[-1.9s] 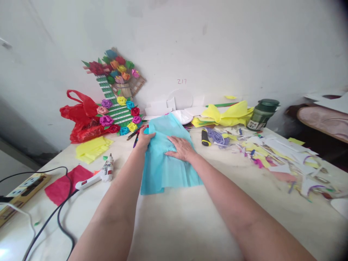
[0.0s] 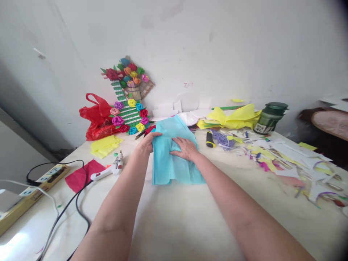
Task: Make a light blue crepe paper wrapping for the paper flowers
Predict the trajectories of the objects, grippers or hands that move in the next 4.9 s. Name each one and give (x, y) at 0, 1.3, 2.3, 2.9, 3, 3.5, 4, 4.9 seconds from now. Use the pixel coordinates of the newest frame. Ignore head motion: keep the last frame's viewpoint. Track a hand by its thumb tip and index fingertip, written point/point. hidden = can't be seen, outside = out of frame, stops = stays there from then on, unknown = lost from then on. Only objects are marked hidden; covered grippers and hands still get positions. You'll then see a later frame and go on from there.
light blue crepe paper sheet: (174, 152) (171, 153) (174, 155) (171, 155) (168, 155) (170, 155) (167, 154) (168, 153)
left hand: (163, 135)/(166, 133) (152, 123)/(156, 128) unknown
right hand: (171, 153)/(173, 139) (171, 152)/(173, 138) (171, 152)/(174, 138) (171, 152)/(174, 138) (171, 153)/(173, 138) (171, 153)/(173, 139) (173, 152)/(175, 138) (194, 132)/(189, 131)

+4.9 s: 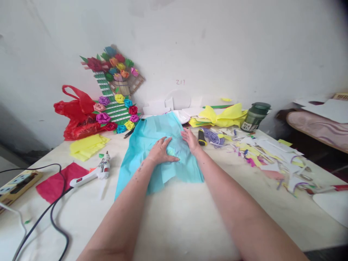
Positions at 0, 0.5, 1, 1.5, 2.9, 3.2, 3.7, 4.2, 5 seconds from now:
right hand: (187, 130)/(182, 129) (183, 140)/(182, 141) (185, 144)/(186, 141) (187, 143)/(185, 142) (165, 152)/(170, 139) (166, 151)/(169, 139) (176, 136)/(176, 132) (186, 134)/(189, 131) (190, 139)/(188, 133)

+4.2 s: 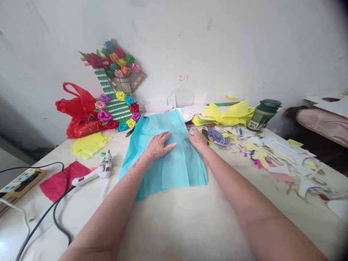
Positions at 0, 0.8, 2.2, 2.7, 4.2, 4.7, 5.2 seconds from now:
light blue crepe paper sheet: (163, 154) (166, 154) (167, 148) (168, 150) (170, 151) (170, 156) (171, 150)
left hand: (174, 144)/(172, 134) (142, 143)/(132, 135) (139, 134)/(137, 125) (162, 132)/(157, 125) (144, 137)/(141, 127) (142, 130)/(141, 122) (140, 127)/(142, 120)
right hand: (188, 133)/(192, 129) (193, 138)/(191, 132) (193, 131)/(190, 129) (193, 131)/(190, 130) (191, 124)/(193, 115) (184, 125)/(181, 119) (188, 121)/(187, 113)

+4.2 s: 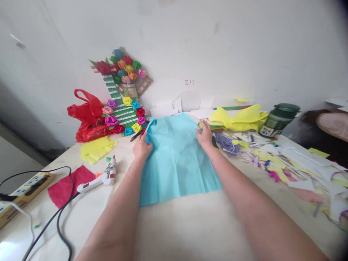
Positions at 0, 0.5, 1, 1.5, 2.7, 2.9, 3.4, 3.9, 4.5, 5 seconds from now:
left hand: (149, 142)/(146, 132) (147, 135)/(146, 127) (145, 132)/(147, 125) (153, 132)/(150, 126) (180, 172)/(176, 143) (179, 174)/(175, 144) (178, 162)/(175, 142) (155, 146)/(152, 142) (147, 147)/(148, 142) (150, 144)/(151, 141)
right hand: (198, 129)/(200, 120) (190, 130)/(187, 124) (195, 126)/(194, 118) (194, 130)/(195, 127) (185, 173)/(181, 144) (185, 173)/(181, 145) (186, 153)/(186, 139) (201, 146)/(205, 143) (206, 141)/(204, 133) (206, 140)/(204, 136)

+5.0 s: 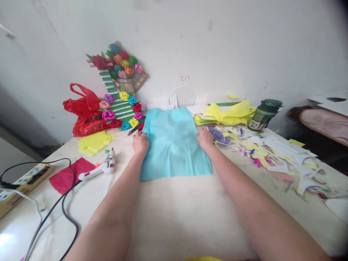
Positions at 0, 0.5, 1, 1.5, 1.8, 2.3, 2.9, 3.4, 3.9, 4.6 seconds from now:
left hand: (147, 137)/(148, 134) (174, 163)/(172, 135) unknown
right hand: (199, 133)/(198, 129) (176, 161)/(173, 139) (177, 163)/(173, 142) unknown

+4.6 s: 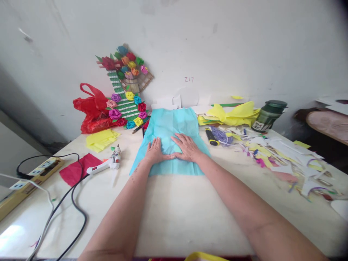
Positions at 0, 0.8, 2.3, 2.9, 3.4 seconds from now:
left hand: (172, 156)/(160, 138) (180, 154)/(171, 132) (180, 157)/(174, 135) (161, 149)/(160, 135) (107, 167)/(110, 156)
right hand: (173, 154)/(172, 138) (174, 155)/(173, 137) (177, 151)/(180, 135) (160, 137)/(159, 132) (118, 166)/(120, 165)

